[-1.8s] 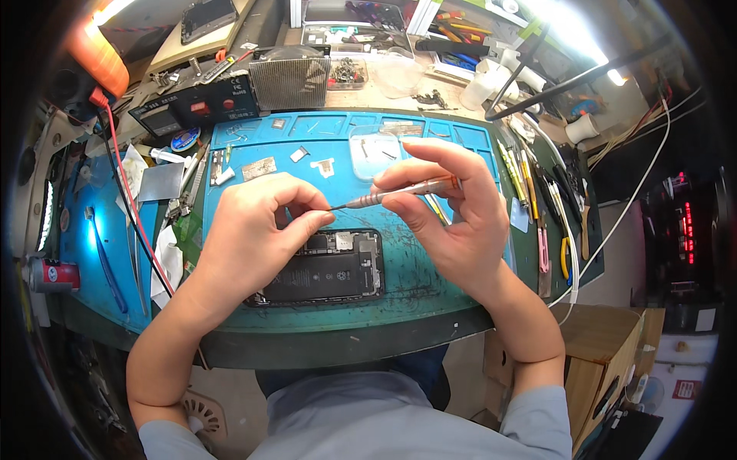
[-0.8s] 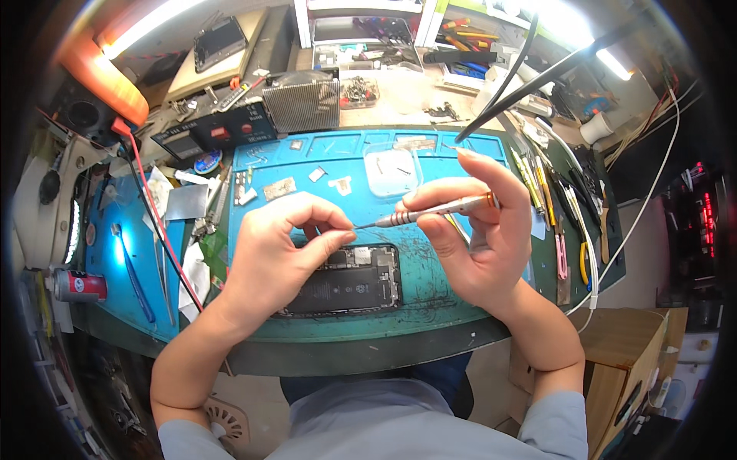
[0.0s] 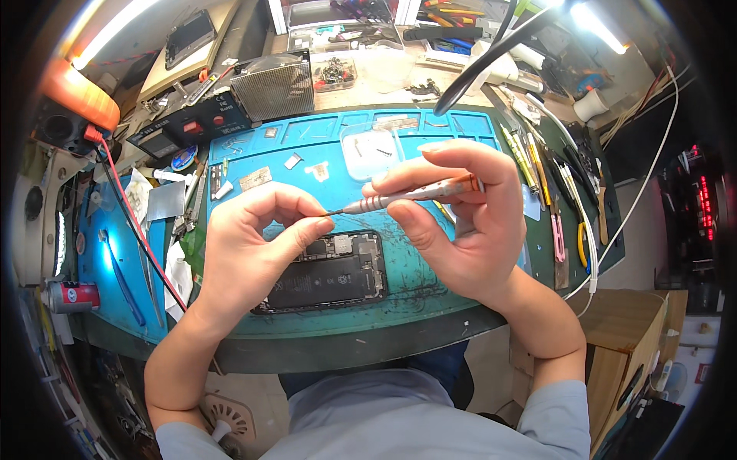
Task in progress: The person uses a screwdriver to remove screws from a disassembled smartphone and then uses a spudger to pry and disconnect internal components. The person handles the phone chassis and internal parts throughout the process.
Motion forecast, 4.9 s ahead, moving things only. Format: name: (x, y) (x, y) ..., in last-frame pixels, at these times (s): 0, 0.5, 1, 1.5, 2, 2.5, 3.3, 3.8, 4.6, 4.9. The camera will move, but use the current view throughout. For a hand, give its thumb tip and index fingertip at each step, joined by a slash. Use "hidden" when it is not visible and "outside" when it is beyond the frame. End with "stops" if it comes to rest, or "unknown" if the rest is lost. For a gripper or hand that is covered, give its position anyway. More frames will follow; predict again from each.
silver precision screwdriver with orange cap: (405, 197) (427, 181) (476, 184) (424, 243) (419, 245) (418, 252) (378, 258) (400, 254) (457, 183) (451, 155)
left hand: (325, 224)/(319, 214) (321, 232)/(317, 205) (349, 321)/(367, 264) (349, 323)/(368, 268) (350, 326)/(368, 270) (349, 326)/(367, 270) (352, 323)/(358, 278) (350, 324)/(358, 268) (339, 285)/(341, 250) (352, 314)/(357, 259)
right hand: (387, 213)/(423, 141) (423, 185)/(457, 109) (480, 181)/(521, 116) (417, 252)/(426, 202) (409, 251)/(410, 207) (407, 258)/(395, 228) (394, 275)/(366, 240) (397, 266)/(382, 212) (448, 191)/(467, 120) (452, 157)/(470, 116)

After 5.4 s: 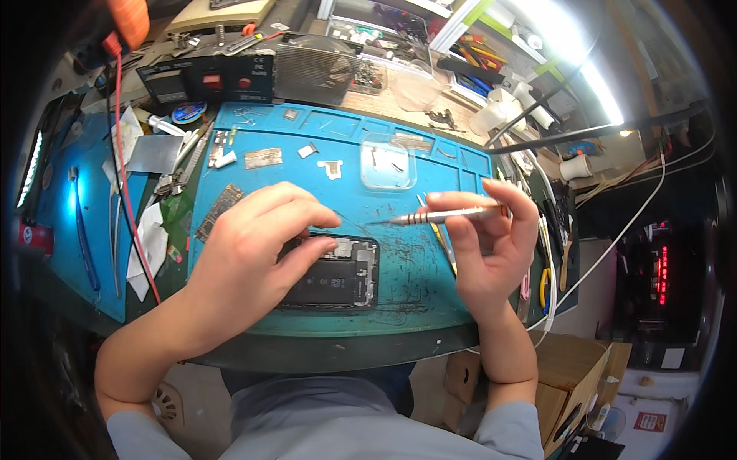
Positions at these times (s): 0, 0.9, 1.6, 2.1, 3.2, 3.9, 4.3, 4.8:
silver precision screwdriver with orange cap: (443, 215) (431, 238) (435, 240) (428, 245) (409, 244) (412, 233) stops
left hand: (322, 249)/(329, 227) (332, 254)/(332, 244) (335, 258)/(339, 246) (330, 268)/(374, 246) (331, 270)/(376, 245) (323, 254)/(369, 230) (314, 228)/(353, 208) (310, 221)/(344, 203)
right hand: (447, 222)/(481, 181) (426, 251)/(469, 210) (427, 256)/(477, 217) (417, 250)/(447, 188) (409, 247)/(406, 208) (394, 250)/(405, 188) (390, 245)/(405, 181) (399, 237)/(411, 175)

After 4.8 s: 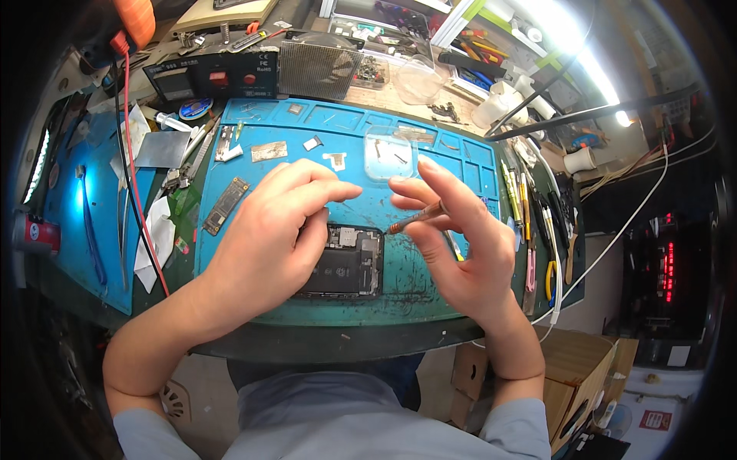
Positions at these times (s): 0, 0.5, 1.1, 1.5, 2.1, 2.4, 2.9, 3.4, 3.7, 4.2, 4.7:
silver precision screwdriver with orange cap: (416, 217) (442, 191) (436, 205) (429, 211) (433, 214) (433, 215) (437, 213) (457, 261) (436, 276) (426, 277) (386, 277)
left hand: (316, 213)/(350, 195) (317, 209)/(339, 188) (344, 233)/(342, 212) (347, 231)/(341, 220) (343, 229)/(342, 220) (341, 229)/(343, 219) (343, 245)/(344, 205) (327, 301)/(356, 231) (322, 301)/(370, 258) (325, 298)/(363, 269) (330, 294)/(363, 262)
right hand: (403, 226)/(414, 165) (434, 194)/(465, 154) (428, 212)/(469, 172) (419, 220)/(461, 180) (421, 227)/(465, 187) (426, 228)/(468, 174) (429, 224)/(472, 170) (449, 264)/(504, 199) (417, 279)/(434, 238) (407, 284)/(408, 246) (403, 297)/(382, 269)

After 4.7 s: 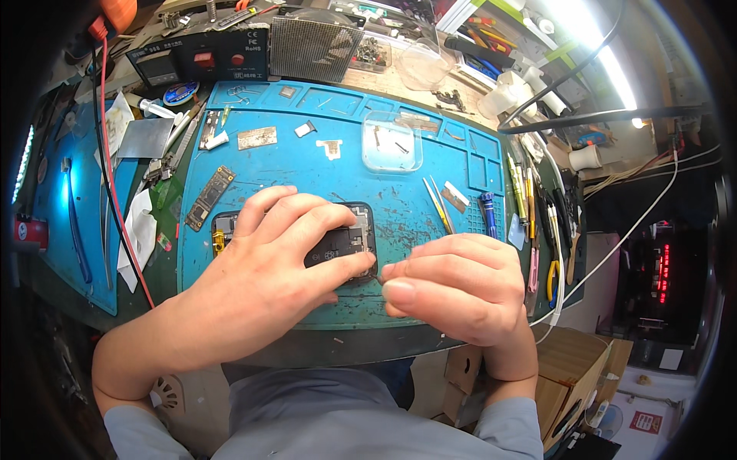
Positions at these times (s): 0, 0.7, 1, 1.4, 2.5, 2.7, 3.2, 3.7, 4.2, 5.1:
silver precision screwdriver with orange cap: (383, 279) (407, 272) (400, 278) (405, 272) (484, 227) stops
open smartphone chassis with battery: (297, 246) (297, 246) (297, 246) (297, 246) (314, 253) (319, 257) (309, 260) stops
metal tweezers with yellow grip: (440, 207) (440, 207) (440, 207) (440, 207) (435, 198) (453, 250) (395, 284) (394, 288) stops
left hand: (323, 293)/(359, 259) (292, 203)/(306, 115) (243, 122)/(239, 46) (237, 108)/(224, 43) (286, 304)/(309, 231) (294, 316)/(308, 242) (301, 327)/(309, 245) (302, 329)/(310, 247) (299, 326)/(312, 248) (294, 319)/(312, 245)
right hand: (401, 301)/(380, 273) (408, 270)/(398, 222) (396, 283)/(389, 234) (407, 278)/(389, 231) (449, 244)/(443, 206) (458, 242)/(443, 206) (355, 282)/(357, 252) (350, 284)/(352, 260) stops

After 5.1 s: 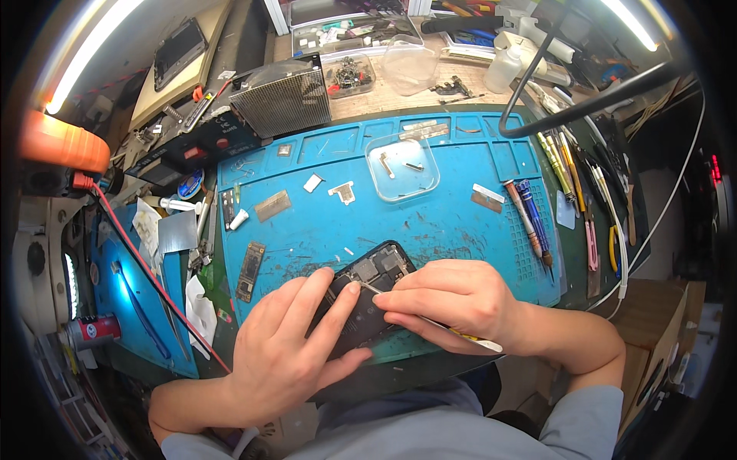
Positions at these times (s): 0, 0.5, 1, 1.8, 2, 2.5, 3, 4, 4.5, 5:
open smartphone chassis with battery: (359, 299) (360, 298) (356, 302) (382, 315) stops
metal tweezers with yellow grip: (435, 322) (446, 301) (460, 304) (502, 304) (502, 304) (502, 304) (502, 304) (502, 304) (513, 282) (549, 161)
black smartphone display panel: (180, 53) (180, 53) (180, 53) (180, 53) (180, 53) (180, 53) (200, 33) (447, 242) (335, 193) (315, 180)
left hand: (355, 354)/(354, 289) (345, 344)/(351, 282) (339, 335)/(357, 285) (474, 362)/(492, 314) (436, 447)/(462, 430) (204, 315)/(171, 303) (212, 328)/(158, 312) (357, 326)/(322, 220) (258, 186)/(280, 176) (251, 200)/(280, 166)
right hand: (393, 317)/(388, 300) (411, 296)/(400, 265) (429, 293)/(425, 264) (456, 385)/(461, 336) (542, 237)/(557, 208) (209, 39)/(254, 13) (211, 33)/(244, 19) (524, 221)/(513, 191) (489, 229)/(501, 175) (545, 175)/(546, 156)

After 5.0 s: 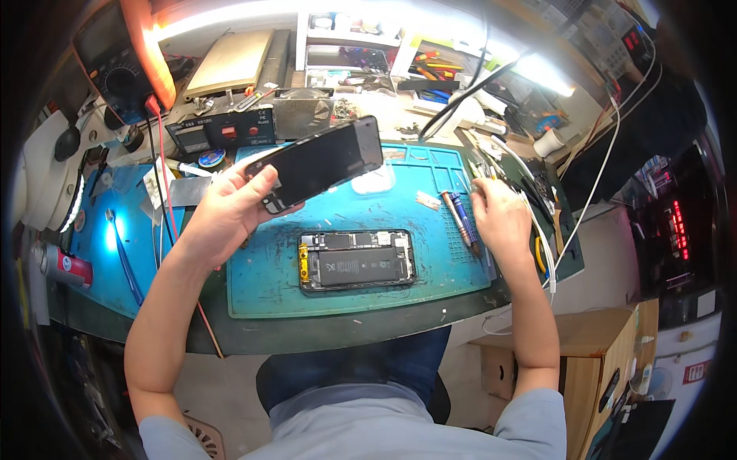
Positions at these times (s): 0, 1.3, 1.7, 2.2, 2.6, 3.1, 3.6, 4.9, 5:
metal tweezers with yellow grip: (478, 184) (470, 201) stops
black smartphone display panel: (316, 164) (350, 217) (349, 217) (347, 214) stops
left hand: (269, 169)/(288, 156) (316, 230)/(334, 205) (319, 231)/(338, 205) (321, 232)/(341, 207) stops
right hand: (474, 193)/(477, 180) (382, 260)/(370, 238) (382, 269)/(363, 244) (382, 268)/(363, 245) (383, 269)/(363, 244) (385, 270)/(363, 245) (385, 267)/(358, 245) (386, 271)/(365, 249) (386, 271)/(365, 249)

